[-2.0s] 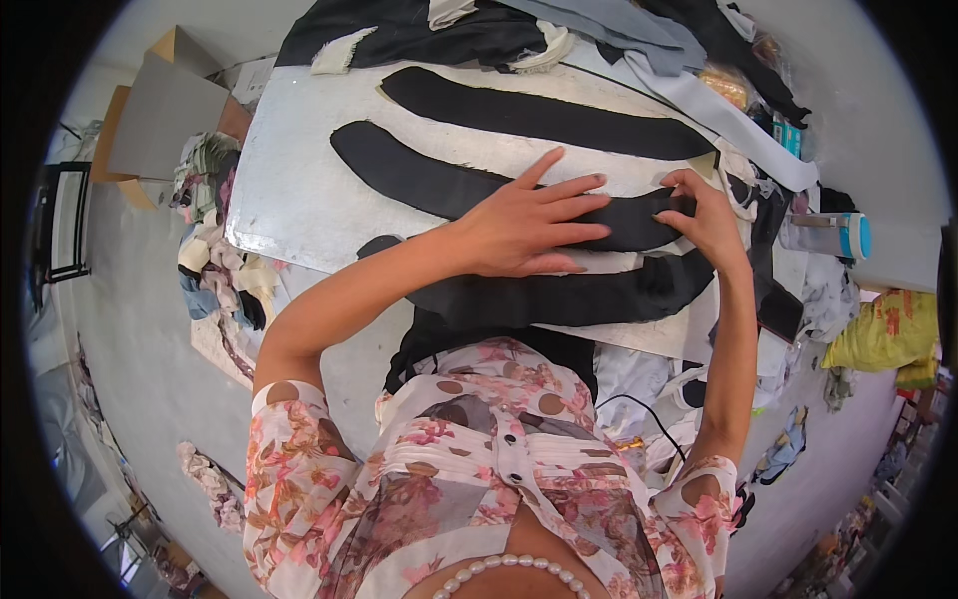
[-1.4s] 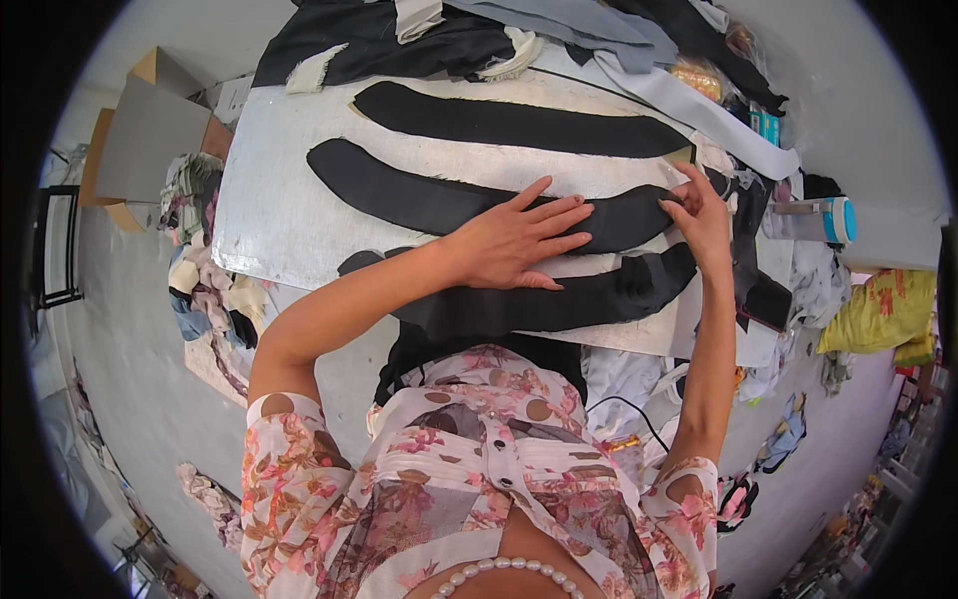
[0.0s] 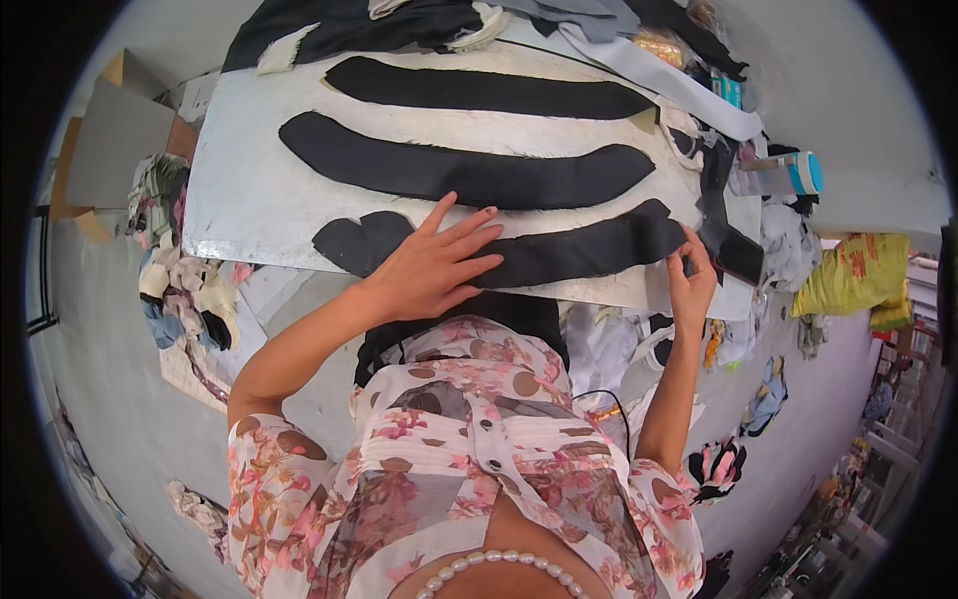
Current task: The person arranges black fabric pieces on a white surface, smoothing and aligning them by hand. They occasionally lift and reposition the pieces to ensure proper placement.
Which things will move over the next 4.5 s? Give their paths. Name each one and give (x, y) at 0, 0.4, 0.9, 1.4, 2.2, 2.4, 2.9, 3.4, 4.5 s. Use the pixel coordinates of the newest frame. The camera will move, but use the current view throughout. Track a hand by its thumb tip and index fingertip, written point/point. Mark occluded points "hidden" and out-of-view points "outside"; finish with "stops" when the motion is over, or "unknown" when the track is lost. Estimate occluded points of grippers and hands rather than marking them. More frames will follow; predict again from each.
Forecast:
curved black fabric strip: (491, 93) (491, 93) (491, 93) (491, 93) (491, 93) (491, 93) (491, 93) (524, 94) (483, 88)
sheer black interfacing strip: (509, 261) (510, 262) (510, 260) (533, 253) (535, 254) (535, 254) (537, 256) (498, 269) (498, 269)
left hand: (474, 293)/(495, 263) (471, 292)/(497, 264) (494, 302)/(501, 265) (516, 270)/(519, 258) (518, 267)/(517, 257) (518, 274)/(521, 259) (525, 291)/(524, 266) (439, 211)/(434, 197) (410, 39)/(410, 54)
right hand: (671, 253)/(673, 253) (684, 251)/(691, 230) (616, 271)/(624, 249) (567, 264)/(567, 255) (552, 264)/(553, 254) (551, 262)/(551, 256) (557, 257)/(560, 255) (411, 85)/(420, 73) (466, 70)/(448, 34)

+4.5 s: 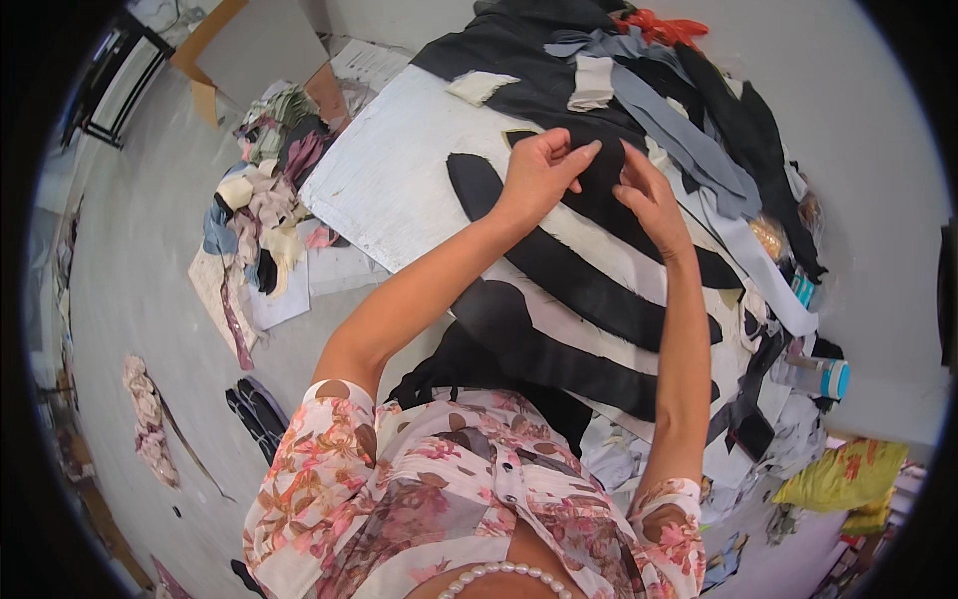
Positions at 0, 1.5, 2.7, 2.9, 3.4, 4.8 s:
curved black fabric strip: (626, 220) (548, 269) (581, 302) (583, 298) (555, 278) (561, 262)
sheer black interfacing strip: (561, 367) (561, 367) (561, 367) (561, 367) (561, 367) (543, 357)
left hand: (591, 148)/(584, 160) (460, 172)/(451, 169) (597, 309)/(618, 267) (599, 308)/(621, 264) (633, 340)/(657, 290) (446, 258)/(447, 238)
right hand: (617, 195)/(615, 154) (631, 331)/(645, 320) (639, 323)/(657, 301) (648, 329)/(666, 306) (694, 348)/(705, 325) (547, 329)/(556, 324)

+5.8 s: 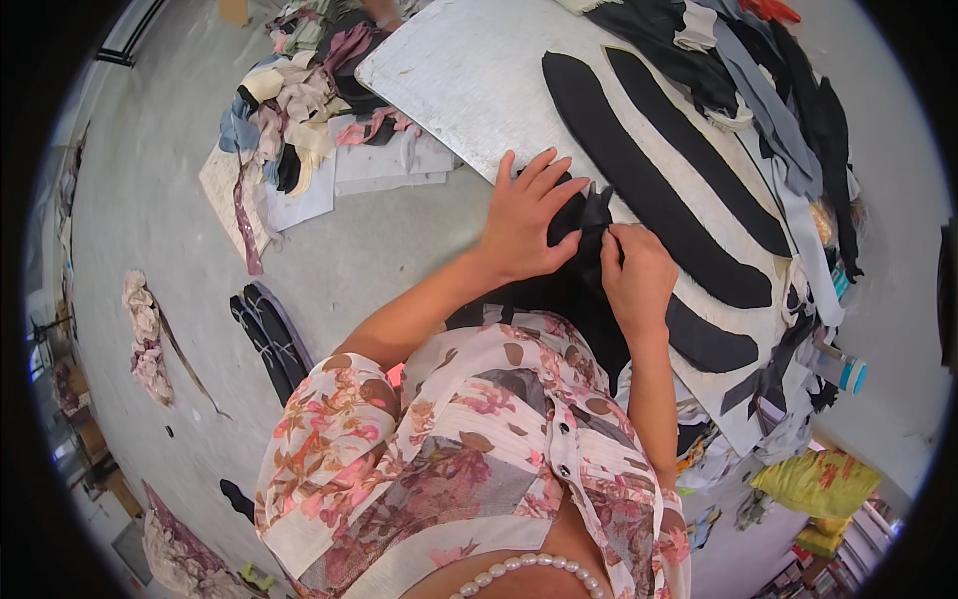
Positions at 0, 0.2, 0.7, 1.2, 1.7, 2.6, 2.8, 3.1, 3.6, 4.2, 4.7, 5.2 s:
sheer black interfacing strip: (596, 255) (597, 256) (610, 256) (610, 247) (610, 272) (593, 258) (597, 254) (631, 263) (673, 318) (674, 326) (643, 304) (673, 324)
left hand: (573, 232)/(582, 185) (583, 234)/(584, 198) (553, 206)/(547, 203) (540, 186)/(531, 179) (535, 169)/(522, 165) (555, 213)/(536, 161) (548, 218)/(557, 167) (547, 190)/(547, 173) (546, 167)/(541, 163) (622, 262)/(642, 236) (642, 296)/(651, 289) (652, 300)/(670, 288)
right hand: (607, 236)/(611, 234) (611, 240)/(614, 239) (629, 242)/(631, 235) (629, 243)/(630, 236) (619, 233)/(623, 229) (597, 205)/(598, 205) (612, 208)/(610, 208) (657, 219)/(653, 214) (762, 312)/(759, 291) (722, 324)/(732, 300) (662, 303)/(672, 300) (716, 320)/(721, 322)

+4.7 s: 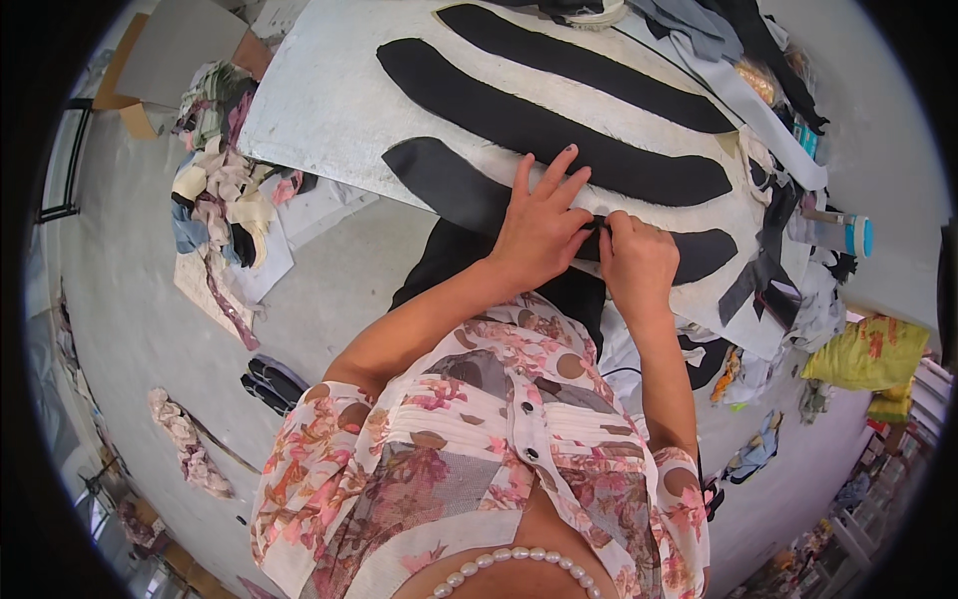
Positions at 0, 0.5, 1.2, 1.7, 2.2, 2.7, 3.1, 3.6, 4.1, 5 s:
sheer black interfacing strip: (596, 240) (636, 249) (705, 249) (719, 252) (740, 267) (749, 267) (768, 290) (688, 260) (693, 281) (735, 224)
left hand: (579, 233)/(584, 223) (591, 234)/(603, 214) (579, 232)/(591, 225) (598, 269)/(617, 260) (599, 276)/(614, 261) (599, 256)/(610, 250) (691, 243)/(701, 264) (688, 265)/(711, 236) (640, 299)/(671, 262) (720, 227)/(735, 198)
right hand: (605, 232)/(613, 226) (674, 228)/(682, 228) (795, 279)/(805, 280) (740, 252)/(745, 247) (781, 276)/(784, 278) (811, 279)/(812, 284) (754, 309)/(761, 308) (702, 307)/(688, 293) (738, 281)/(760, 252) (715, 260)/(739, 235)

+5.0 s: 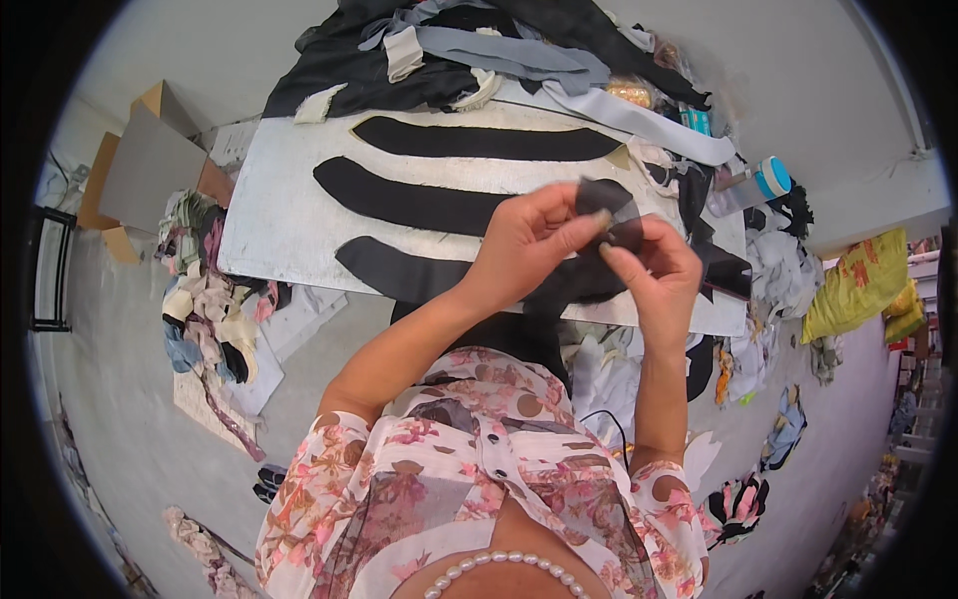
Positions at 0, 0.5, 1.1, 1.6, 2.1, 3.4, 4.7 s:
sheer black interfacing strip: (608, 217) (654, 269) (527, 281) (485, 263) (451, 216) (465, 228) (465, 232)
left hand: (590, 225)/(602, 197) (540, 334)/(552, 315) (471, 291)/(467, 274) (400, 233)/(396, 236) (340, 175)/(336, 187) (438, 196)/(438, 161) (543, 245)/(552, 188)
right hand: (602, 254)/(616, 224) (750, 195)/(751, 191) (507, 305)/(496, 241) (513, 276)/(517, 262) (478, 224)/(477, 201) (528, 222)/(526, 186) (607, 211)/(616, 175)

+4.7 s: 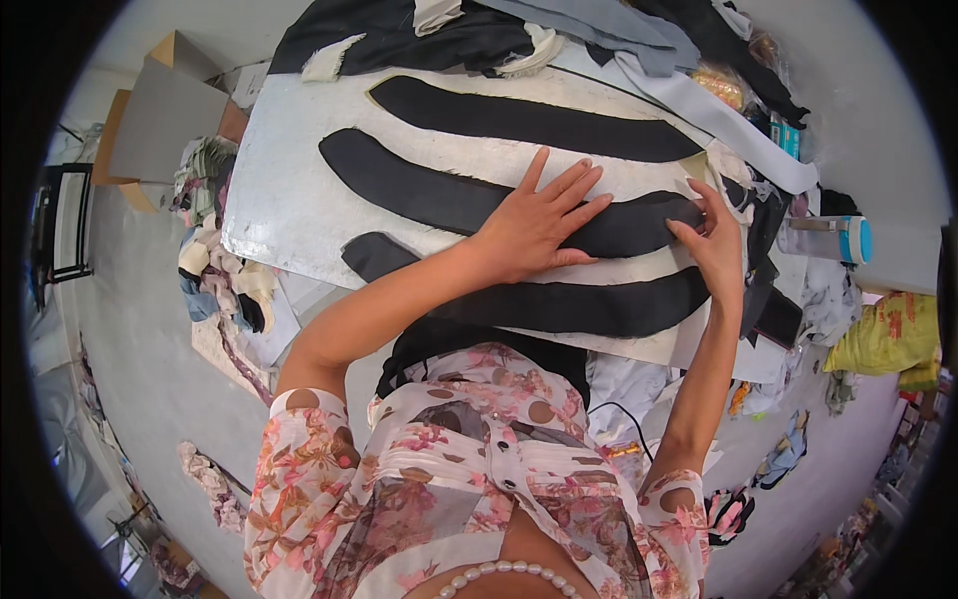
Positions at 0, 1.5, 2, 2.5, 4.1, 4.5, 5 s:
curved black fabric strip: (536, 123) (554, 122) (566, 127) (615, 105) (502, 208) (520, 215) (490, 205)
left hand: (589, 260)/(611, 193) (409, 183)/(407, 174) (417, 83)/(434, 84) (482, 42)/(470, 73) (438, 157)/(427, 114) (527, 207)/(528, 159) (584, 230)/(589, 178)
right hand: (669, 223)/(687, 182) (423, 90)/(428, 88) (435, 84)/(431, 76) (706, 146)/(709, 133) (552, 223)/(561, 190) (572, 224)/(580, 186) (614, 226)/(624, 192)

